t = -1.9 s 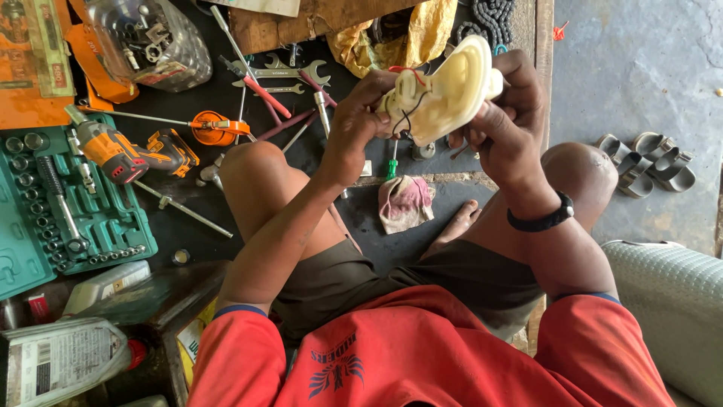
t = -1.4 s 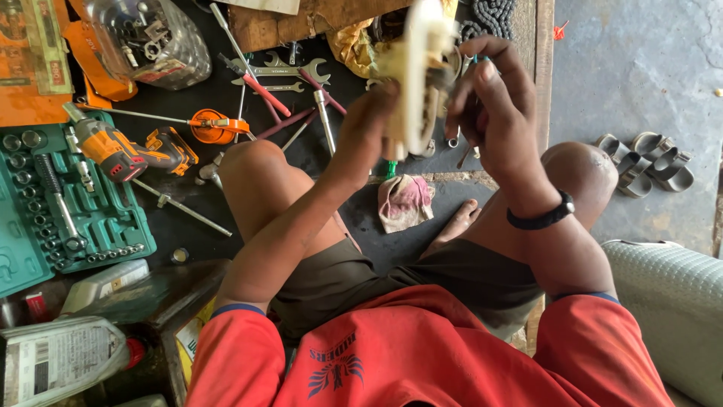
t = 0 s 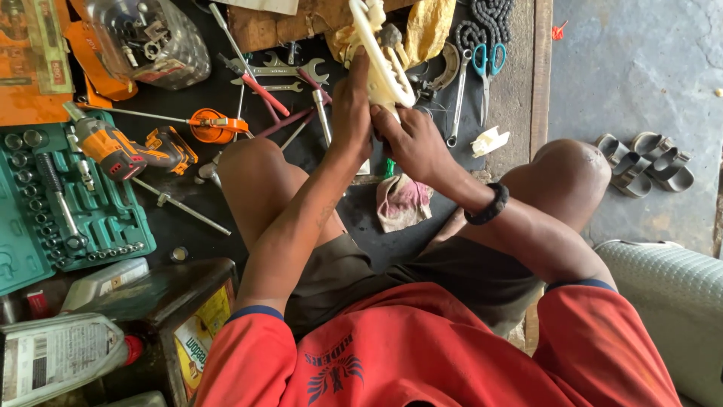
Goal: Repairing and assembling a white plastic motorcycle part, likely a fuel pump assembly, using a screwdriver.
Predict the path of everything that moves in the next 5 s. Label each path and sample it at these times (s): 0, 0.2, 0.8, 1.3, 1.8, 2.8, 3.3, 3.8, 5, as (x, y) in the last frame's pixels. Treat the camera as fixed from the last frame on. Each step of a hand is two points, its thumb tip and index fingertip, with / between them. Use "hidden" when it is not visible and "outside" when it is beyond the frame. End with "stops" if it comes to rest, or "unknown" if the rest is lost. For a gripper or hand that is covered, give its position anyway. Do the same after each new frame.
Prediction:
white plastic fuel pump housing: (382, 62) (383, 64) (371, 85) (360, 87) (363, 86) (372, 89) (362, 93) (361, 88) (314, 75)
left hand: (357, 54)/(385, 59) (359, 51)/(386, 61) (297, 65)/(372, 13) (319, 13)/(358, 37) (326, 10)/(358, 36) (356, 50)/(358, 56) (327, 35)/(345, 40) (327, 29)/(344, 29) (269, 14)/(289, 17)
right hand: (379, 107)/(386, 142) (377, 114)/(382, 135) (410, 137)/(407, 165) (400, 109)/(404, 157) (396, 123)/(402, 160) (380, 143)/(393, 152) (367, 136)/(375, 140) (366, 136)/(374, 138) (364, 169)/(379, 164)

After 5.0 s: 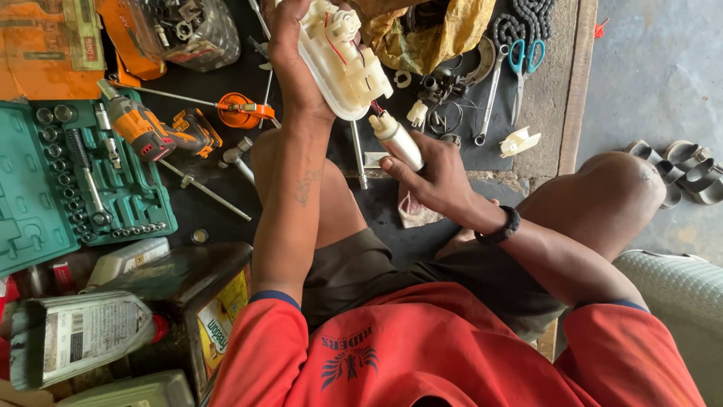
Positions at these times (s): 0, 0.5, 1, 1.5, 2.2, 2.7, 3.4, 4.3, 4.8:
white plastic fuel pump housing: (341, 62) (346, 67) (355, 90) (374, 95) (409, 114) (414, 119) (403, 103) (355, 72) (375, 88)
cylindrical metal pump motor: (396, 139) (391, 146) (397, 161) hidden hidden hidden hidden (427, 122) (450, 145)
left hand: outside (304, 11)/(343, 10) (311, 81)/(390, 22) (344, 94)/(405, 31) (385, 89)/(451, 63) (397, 90)/(447, 71) (375, 66)/(400, 68) (284, 17)/(349, 15) (299, 32)/(364, 6)
right hand: (384, 163)/(399, 158) (377, 167)/(394, 154) (374, 172)/(390, 153) (377, 177)/(405, 131) (436, 116)/(433, 101) (437, 105)/(442, 102) (453, 110)/(449, 110) (428, 143)/(424, 112) (463, 161)/(434, 131)

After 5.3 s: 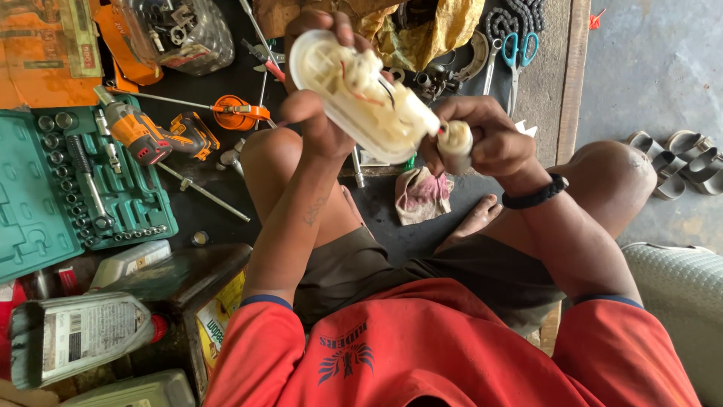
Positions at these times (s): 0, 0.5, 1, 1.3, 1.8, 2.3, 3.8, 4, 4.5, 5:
white plastic fuel pump housing: (361, 96) (360, 96) (378, 90) (383, 89) (361, 87) (373, 76) (319, 65) (321, 58) (353, 81) (361, 69)
cylindrical metal pump motor: (455, 147) (447, 155) (450, 145) (451, 142) (432, 136) (455, 91) (391, 78) (372, 75) (414, 111) (454, 91)
left hand: (289, 117)/(331, 32) (272, 104)/(333, 27) (290, 50)/(363, 29) (306, 46)/(393, 56) (281, 34)/(342, 27) (306, 29)/(330, 20) (221, 37)/(261, 21) (239, 33)/(270, 26) (295, 23)/(333, 38) (346, 56)/(297, 9)
right hand: (481, 154)/(435, 128) (461, 160)/(430, 145) (474, 140)/(432, 127) (474, 143)/(427, 111) (427, 156)/(419, 119) (438, 93)/(445, 82) (421, 63)/(408, 74) (430, 51)/(425, 51) (404, 134)/(413, 101) (431, 108)/(470, 71)

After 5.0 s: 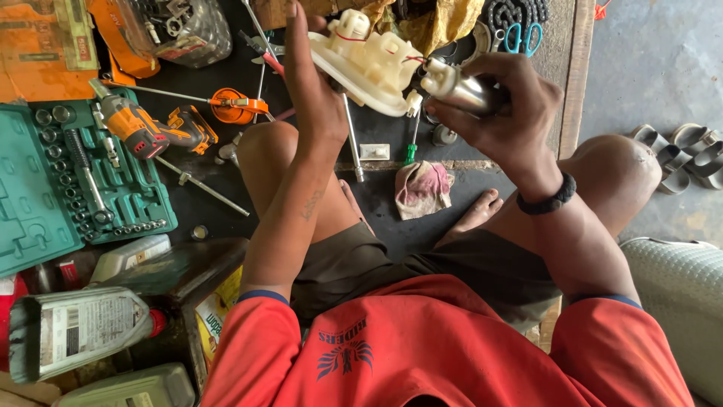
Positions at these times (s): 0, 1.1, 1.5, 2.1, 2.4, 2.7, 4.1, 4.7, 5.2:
white plastic fuel pump housing: (364, 66) (361, 75) (354, 77) (389, 85) (387, 83) (387, 82) (382, 97) (389, 94) (389, 99)
cylindrical metal pump motor: (458, 88) (449, 92) (445, 99) (465, 101) (462, 101) (459, 103) (464, 109) stops
left hand: (348, 52)/(299, 5) (326, 57)/(306, 29) (322, 80)/(296, 28) (369, 88)/(360, 61) (378, 83)/(358, 50) (365, 80)/(355, 56) (353, 96)/(343, 72) (365, 106)/(350, 74) (374, 105)/(342, 91)
right hand: (434, 106)/(474, 68) (427, 107)/(462, 94) (417, 122)/(460, 98) (435, 98)/(446, 79) (428, 102)/(450, 78) (426, 101)/(449, 78) (434, 102)/(455, 84) (442, 95)/(461, 78) (443, 98)/(458, 81)

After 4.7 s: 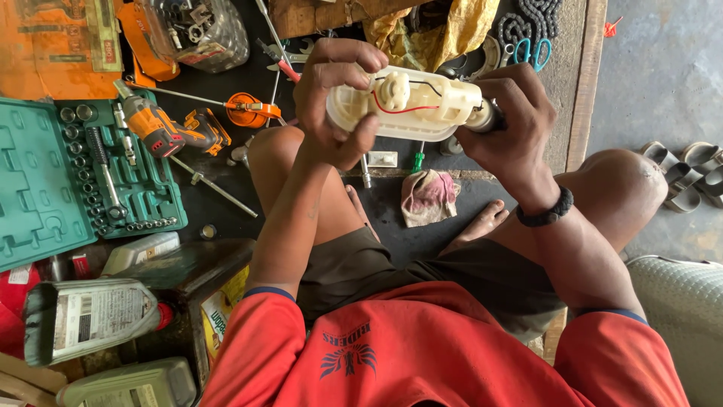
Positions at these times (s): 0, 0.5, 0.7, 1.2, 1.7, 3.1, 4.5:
white plastic fuel pump housing: (402, 102) (401, 106) (401, 105) (398, 106) (401, 81) (405, 72) (406, 83)
cylindrical metal pump motor: (482, 115) (479, 116) (477, 118) (473, 122) (465, 119) stops
left hand: (378, 113)/(364, 81) (387, 112)/(356, 97) (386, 108)/(352, 101) (404, 119)/(352, 92) (398, 80)/(368, 48) (384, 58)/(385, 16) (352, 35)/(382, 56)
right hand: (454, 103)/(473, 88) (455, 107)/(470, 90) (452, 106)/(472, 96) (451, 110)/(467, 98) (440, 111)/(464, 95) (431, 117)/(462, 96) (465, 112)/(452, 85)

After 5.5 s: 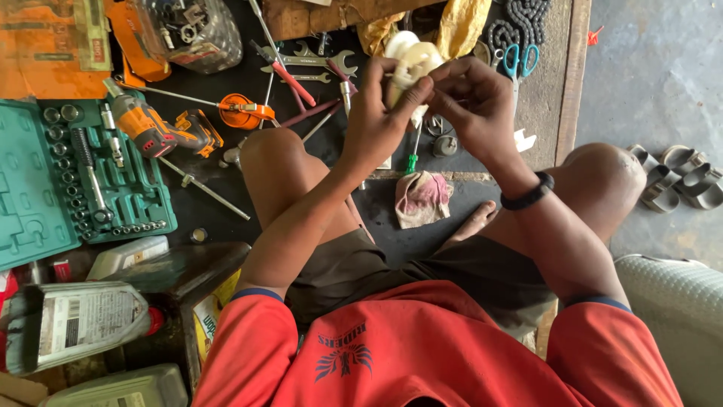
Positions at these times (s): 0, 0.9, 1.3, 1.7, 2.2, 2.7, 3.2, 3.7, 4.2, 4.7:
white plastic fuel pump housing: (411, 62) (422, 44) (443, 67) (438, 72) (445, 90) (447, 86) (449, 85) (447, 90) (442, 89) (441, 93)
cylindrical metal pump motor: (401, 95) (405, 88) (417, 109) (408, 107) (417, 124) (425, 129) stops
left hand: (425, 86)/(406, 74) (434, 89)/(412, 70) (446, 114)/(427, 91) (437, 114)/(415, 77) (448, 130)/(427, 92) (451, 139)/(435, 93) (451, 139)/(436, 93) (450, 138)/(438, 106) stops
right hand: (431, 89)/(434, 78) (453, 100)/(427, 73) (482, 100)/(477, 84) (466, 53)/(472, 49) (491, 96)/(495, 102) (459, 116)/(454, 107) (453, 127)/(453, 113) (454, 130)/(454, 116) (453, 129)/(450, 116) (451, 127)/(478, 123)

